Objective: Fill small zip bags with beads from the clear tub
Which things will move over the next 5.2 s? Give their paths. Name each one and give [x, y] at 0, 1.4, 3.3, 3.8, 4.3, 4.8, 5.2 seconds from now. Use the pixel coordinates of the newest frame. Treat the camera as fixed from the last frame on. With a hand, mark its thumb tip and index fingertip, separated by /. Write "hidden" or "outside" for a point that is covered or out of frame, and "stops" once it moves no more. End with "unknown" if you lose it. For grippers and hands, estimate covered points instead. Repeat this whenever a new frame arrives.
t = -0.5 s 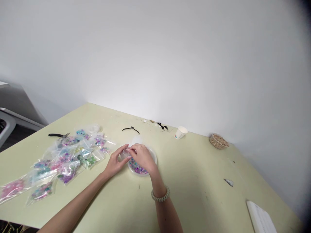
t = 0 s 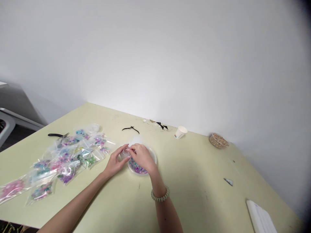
right hand: [129, 150]/[128, 154] [141, 156]/[139, 159] unknown

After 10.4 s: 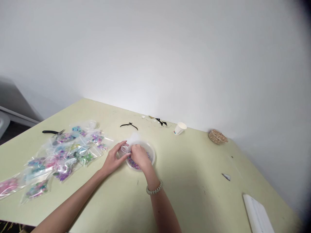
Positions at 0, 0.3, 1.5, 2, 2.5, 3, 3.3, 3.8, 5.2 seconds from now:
small clear zip bag: [123, 151] [123, 151] [123, 150] [123, 151] [123, 151] [123, 150] [123, 150] [123, 151] [124, 159]
left hand: [129, 153]/[127, 141] [129, 153]/[127, 141] [128, 153]/[127, 141] [128, 153]/[127, 142] [128, 153]/[127, 142] [128, 153]/[127, 142] [128, 153]/[127, 142] [129, 153]/[127, 142] [127, 162]/[127, 150]
right hand: [131, 152]/[131, 153] [132, 152]/[132, 153] [142, 154]/[138, 156] [139, 153]/[135, 155] [139, 156]/[135, 158] [139, 158]/[136, 159] [139, 157]/[136, 159] [139, 157]/[135, 159] [131, 152]/[126, 153]

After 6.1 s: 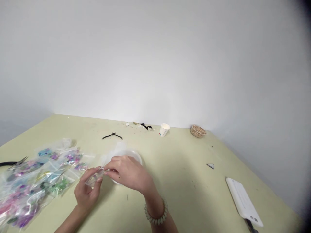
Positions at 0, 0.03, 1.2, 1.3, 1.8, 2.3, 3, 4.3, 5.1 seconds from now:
small clear zip bag: [95, 178] [95, 178] [106, 175] [106, 173] [121, 162] [113, 149] [120, 139] [106, 160] [113, 147]
left hand: [99, 175]/[98, 169] [100, 175]/[99, 169] [105, 168]/[107, 159] [103, 160]/[110, 152] [117, 146]/[130, 139] [107, 131]/[121, 127] [125, 139]/[129, 133] [104, 161]/[122, 140] [110, 141]/[125, 134]
right hand: [106, 173]/[104, 173] [106, 172]/[104, 173] [138, 156]/[131, 156] [144, 154]/[136, 154] [160, 146]/[154, 144] [131, 153]/[128, 164] [129, 143]/[129, 156] [107, 182]/[102, 179] [110, 170]/[110, 162]

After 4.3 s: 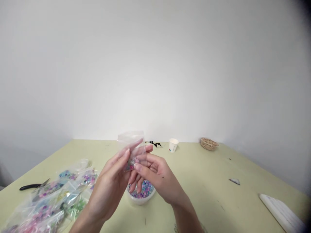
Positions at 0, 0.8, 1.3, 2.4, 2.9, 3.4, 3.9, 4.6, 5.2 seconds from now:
small clear zip bag: [132, 151] [133, 148] [136, 149] [111, 171] [118, 177] [118, 179] [122, 182] [116, 175] [119, 179]
left hand: [132, 149]/[141, 139] [132, 142]/[141, 139] [132, 141]/[143, 137] [116, 169]/[114, 163] [124, 176]/[120, 170] [126, 180]/[121, 170] [130, 185]/[126, 173] [121, 175]/[116, 169] [124, 179]/[120, 170]
right hand: [135, 165]/[129, 168] [133, 165]/[132, 161] [142, 149]/[139, 162] [139, 187]/[136, 187] [137, 186]/[134, 191] [123, 172]/[120, 173] [127, 178]/[127, 182] [140, 190]/[137, 192] [121, 170]/[120, 170]

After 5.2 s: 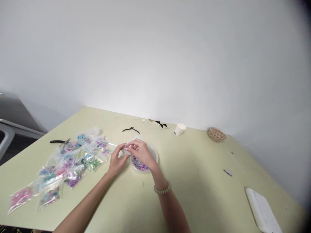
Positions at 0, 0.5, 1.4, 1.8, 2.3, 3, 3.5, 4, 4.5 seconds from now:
right hand: [127, 147]/[127, 147] [139, 155]/[137, 157] [130, 143]/[128, 139] [138, 154]/[137, 153] [140, 149]/[139, 150] [140, 154]/[137, 154] [139, 156]/[138, 157] [137, 156]/[137, 156] [133, 145]/[132, 145]

